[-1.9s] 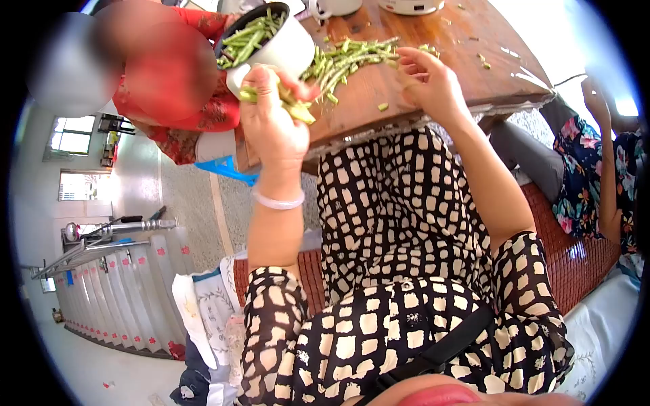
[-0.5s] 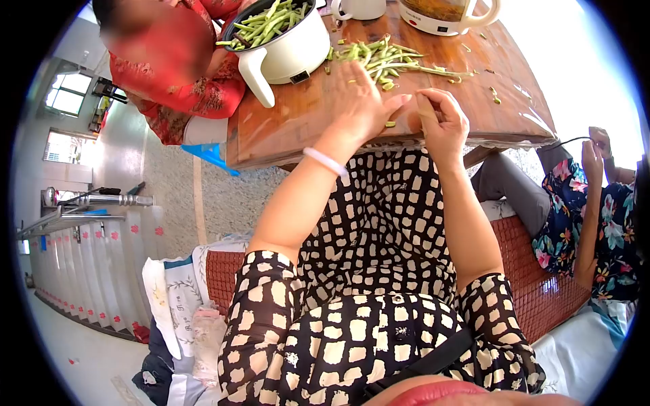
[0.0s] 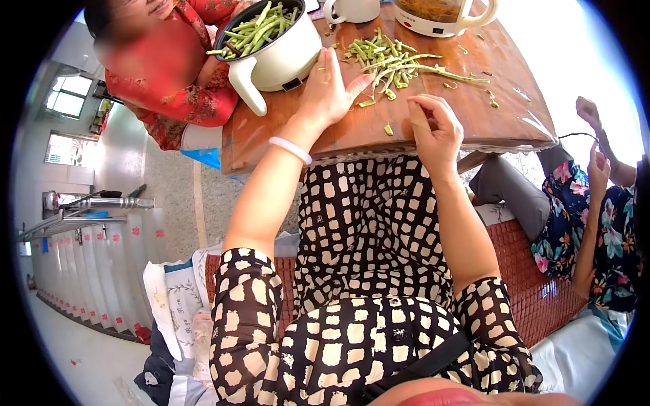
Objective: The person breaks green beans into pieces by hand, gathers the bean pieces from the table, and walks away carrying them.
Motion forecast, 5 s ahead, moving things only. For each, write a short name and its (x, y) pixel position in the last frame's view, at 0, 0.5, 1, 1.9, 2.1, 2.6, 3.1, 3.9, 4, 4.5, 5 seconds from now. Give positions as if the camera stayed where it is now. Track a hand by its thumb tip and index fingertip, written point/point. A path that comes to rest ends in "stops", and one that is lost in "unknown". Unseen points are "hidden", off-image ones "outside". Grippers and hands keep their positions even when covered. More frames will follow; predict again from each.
pile of green bean pieces: (384, 61) (384, 61) (387, 60) (385, 63) (388, 63) (402, 58) (397, 59) (387, 62) stops
long green bean: (443, 73) (443, 73) (443, 73) (443, 73) (443, 73) (443, 73) (440, 73) (405, 55) (399, 50) (353, 46) (429, 69)
left hand: (372, 82)/(329, 50) (384, 56)/(340, 29) (384, 47)/(339, 31) (376, 38)/(336, 30) (381, 44)/(365, 34) (412, 81)/(391, 32) (401, 57)/(389, 33) (391, 57)/(391, 53) (380, 49)/(384, 50) (326, 22)/(339, 24) (346, 26)/(361, 29)
right hand: (413, 107)/(415, 101) (413, 108)/(414, 103) (406, 107)/(408, 102) (402, 111)/(402, 103) (403, 112)/(403, 104) (511, 89)/(511, 79) (477, 64)/(480, 57) (411, 58)/(414, 51) (401, 57)/(406, 49) (342, 49)/(350, 50) (420, 37)/(416, 36)

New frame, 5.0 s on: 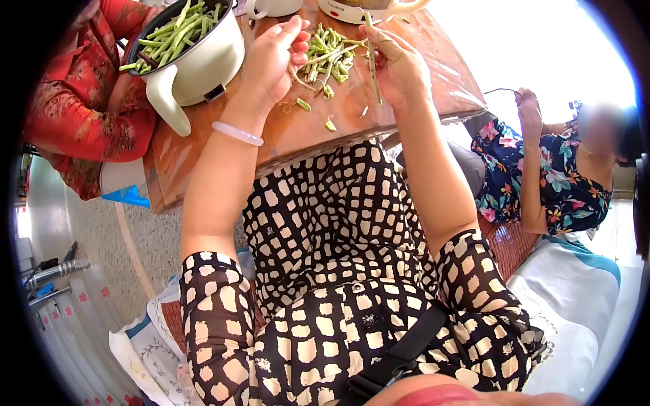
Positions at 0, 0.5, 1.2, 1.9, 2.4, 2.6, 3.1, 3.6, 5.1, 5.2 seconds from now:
pile of green bean pieces: (327, 55) (327, 55) (327, 55) (327, 55) (327, 55) (327, 55) (327, 55) (336, 48) (356, 52) (354, 48)
long green bean: (373, 59) (351, 41) (339, 56) (319, 57) hidden hidden hidden hidden hidden hidden
left hand: (295, 20)/(307, 23) (345, 55)/(332, 47) (312, 26)/(321, 34) (282, 14)/(289, 21) (319, 35)/(294, 20) (337, 52)/(301, 30) (322, 33)/(291, 19) (331, 46)/(310, 28) (324, 46)/(308, 32) (331, 56)/(312, 30)
right hand: (373, 30)/(366, 28) (363, 31)/(357, 31) (338, 61)/(346, 53) (336, 65)/(340, 65) (407, 54)/(417, 43) (421, 52)/(444, 51) (411, 24)/(416, 20) (385, 62)/(374, 45) (341, 103)/(328, 78) (366, 83)/(357, 67)

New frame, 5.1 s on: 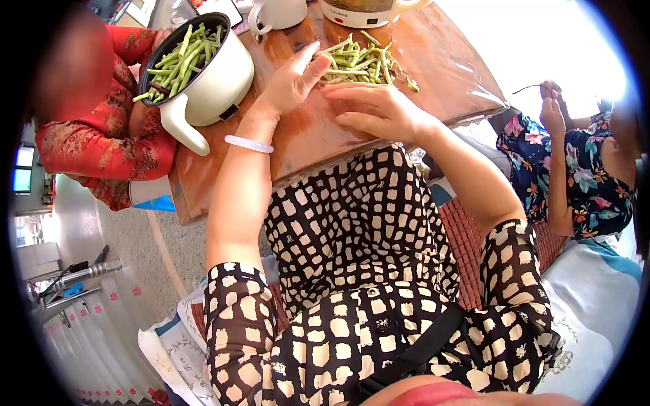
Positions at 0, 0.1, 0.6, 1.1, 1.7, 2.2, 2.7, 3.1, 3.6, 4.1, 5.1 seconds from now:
pile of green bean pieces: (357, 64) (354, 61) (352, 64) (346, 71) (355, 82) (354, 72) (356, 58) (359, 76) (371, 79) (360, 78) (353, 80)
left hand: (324, 61)/(312, 43) (333, 71)/(315, 42) (358, 124)/(337, 40) (355, 116)/(322, 35) (355, 109)/(334, 36) (361, 79)/(332, 39) (352, 61)/(346, 48) (382, 71)/(351, 40) (380, 98)/(368, 50) (362, 70)/(327, 41) (319, 63)/(316, 56)
right hand: (347, 119)/(333, 93) (369, 98)/(359, 80) (351, 62)/(380, 41) (347, 61)/(351, 42) (362, 118)/(383, 55) (360, 69)/(385, 47) (358, 61)/(371, 50) (381, 55)/(378, 51) (453, 49)/(471, 46) (384, 65)/(383, 49) (424, 55)/(415, 54)

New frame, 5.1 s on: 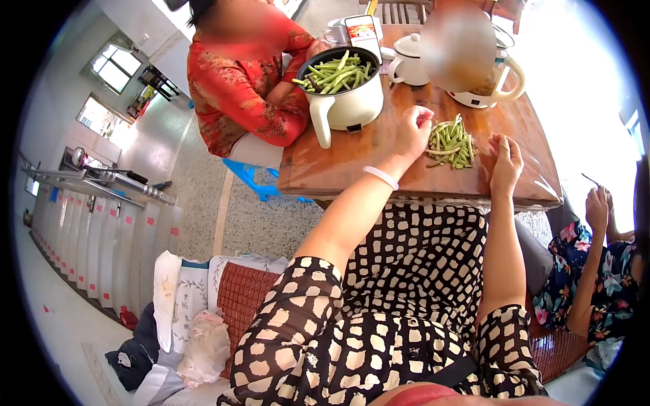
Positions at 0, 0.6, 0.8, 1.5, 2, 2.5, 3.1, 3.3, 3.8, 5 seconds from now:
white handled pot of beans: (342, 89) (342, 89) (342, 89) (348, 91) (362, 90) (358, 91) (363, 94) stops
dark purple bean piece: hidden hidden hidden (319, 87) (336, 95) (330, 89) hidden hidden hidden (337, 90)
left hand: (429, 120)/(429, 115) (425, 121)/(422, 116) (370, 111)/(364, 104) (327, 102)/(335, 110) (346, 127)/(347, 134) (335, 112)/(344, 119) (339, 59)/(334, 54) (370, 93)/(369, 54) (359, 82)/(364, 60) (352, 80)/(347, 67)

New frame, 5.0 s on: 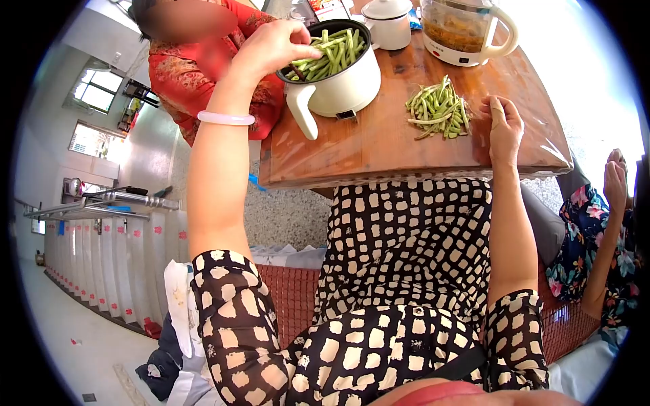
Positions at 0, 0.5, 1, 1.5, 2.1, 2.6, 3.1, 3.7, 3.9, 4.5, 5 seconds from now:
pile of green bean pieces: (439, 109) (439, 109) (439, 109) (439, 109) (439, 109) (454, 100) (460, 99) (457, 84) (435, 64) (407, 110) (404, 166)
dark purple bean piece: (298, 71) (305, 59) hidden hidden hidden hidden hidden hidden hidden hidden hidden
left hand: (312, 57)/(305, 44) (292, 49)/(291, 47) (340, 52)/(311, 26) (358, 41)/(341, 7) (479, 122)/(429, 70) (478, 123)/(443, 79) (465, 113)/(457, 91) (461, 96)/(458, 79) (449, 71)/(446, 67) (420, 98)/(423, 96) (413, 164)/(422, 154)
right hand: (494, 97)/(487, 97) (493, 98)/(487, 98) (492, 98)/(486, 98) (494, 98)/(489, 97) (497, 97)/(493, 96) (493, 99)/(488, 99) (494, 101)/(490, 102) (494, 99)/(488, 100) (496, 97)/(491, 99) (525, 112)/(542, 104) (479, 111)/(510, 97)

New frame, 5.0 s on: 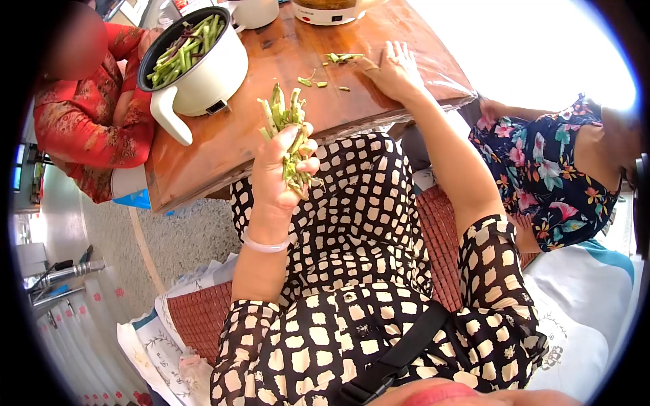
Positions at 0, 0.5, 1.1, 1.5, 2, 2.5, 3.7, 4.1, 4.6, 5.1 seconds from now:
pile of green bean pieces: (287, 137) (264, 180) (259, 153) (251, 166) (302, 186) (298, 186) (277, 115) (264, 134) (266, 187) (240, 205)
small bunch of bean scraps: (340, 60) (340, 60) (334, 71) (330, 79) (338, 82) hidden hidden hidden (363, 118) hidden
left hand: (291, 129)/(299, 116) (267, 173)/(278, 160) (258, 136)/(268, 126) (249, 155)/(258, 140) (304, 180)/(318, 168) (302, 180)/(315, 170) (273, 94)/(274, 93) (261, 115)/(265, 109) (266, 176)/(273, 162) (240, 197)/(245, 180)
right hand: (358, 61)/(391, 40) (345, 96)/(351, 38) (287, 70)/(282, 63) (309, 87)/(306, 81) (324, 98)/(339, 51) (316, 137)/(296, 88) (318, 119)/(328, 105) (346, 82)/(354, 99) (352, 107)/(350, 114) (275, 103)/(284, 94)

